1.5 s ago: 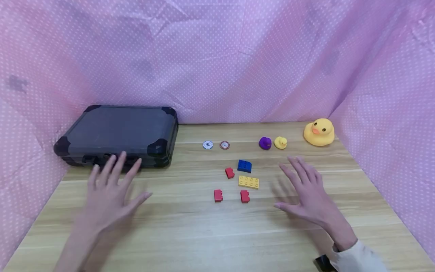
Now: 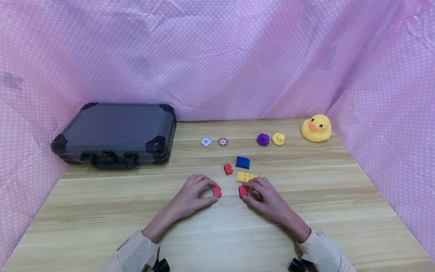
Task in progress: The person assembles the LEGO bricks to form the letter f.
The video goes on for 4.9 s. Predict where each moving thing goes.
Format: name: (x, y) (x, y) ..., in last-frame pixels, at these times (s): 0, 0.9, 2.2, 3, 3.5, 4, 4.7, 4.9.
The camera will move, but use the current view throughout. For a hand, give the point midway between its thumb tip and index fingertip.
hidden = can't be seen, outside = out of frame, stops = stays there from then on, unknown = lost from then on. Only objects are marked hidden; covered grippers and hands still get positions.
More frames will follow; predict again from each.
small red LEGO brick: (243, 192) (244, 193) (240, 193) (235, 192) (225, 190) (223, 188) stops
right hand: (242, 194) (242, 195) (237, 196) (232, 195) (223, 193) (221, 191) (217, 192) (217, 191)

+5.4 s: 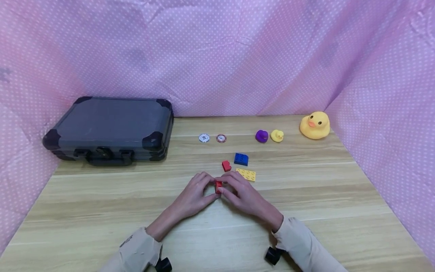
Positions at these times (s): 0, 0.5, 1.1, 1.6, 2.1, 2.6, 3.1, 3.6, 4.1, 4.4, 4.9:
right hand: (216, 188) (216, 188) (216, 189) (215, 189) (215, 189) (215, 188) (215, 188) (215, 188) (227, 183) (238, 177) (245, 176)

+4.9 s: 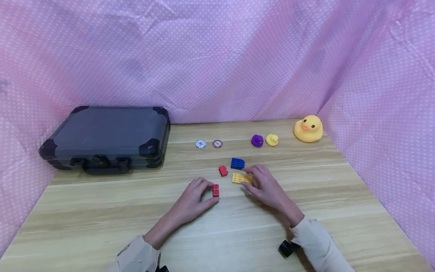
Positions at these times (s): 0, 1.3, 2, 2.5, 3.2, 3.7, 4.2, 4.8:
long yellow LEGO brick: (242, 178) (242, 179) (236, 180) (231, 181) (220, 187) stops
right hand: (241, 179) (242, 181) (236, 182) (231, 183) (220, 191) (219, 192) stops

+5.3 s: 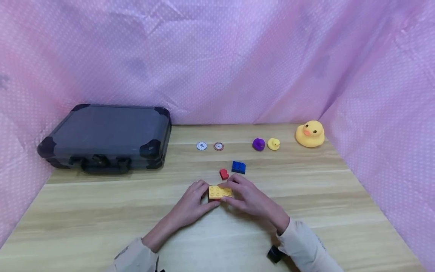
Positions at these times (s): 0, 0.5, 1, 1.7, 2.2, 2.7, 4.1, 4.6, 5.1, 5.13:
small red LEGO brick: (224, 174) (224, 174) (224, 174) (225, 174) (224, 174) (224, 174) (230, 177) (225, 183) (222, 186) (222, 186)
right hand: (219, 196) (218, 196) (231, 178) (223, 176) (222, 175) (221, 177) (228, 180) (224, 186) (221, 190) (221, 190)

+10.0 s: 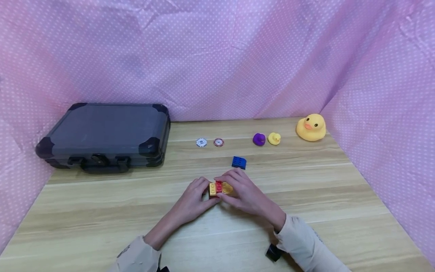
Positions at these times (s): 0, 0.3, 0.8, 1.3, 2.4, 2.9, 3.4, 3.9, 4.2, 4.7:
blue LEGO brick: (239, 162) (239, 162) (239, 162) (239, 162) (239, 164) (238, 163) (234, 164) (230, 169) (228, 175) (224, 181)
right hand: (215, 190) (216, 188) (234, 170) (241, 163) (240, 165) (240, 165) (236, 166) (233, 172) (230, 177) (226, 184)

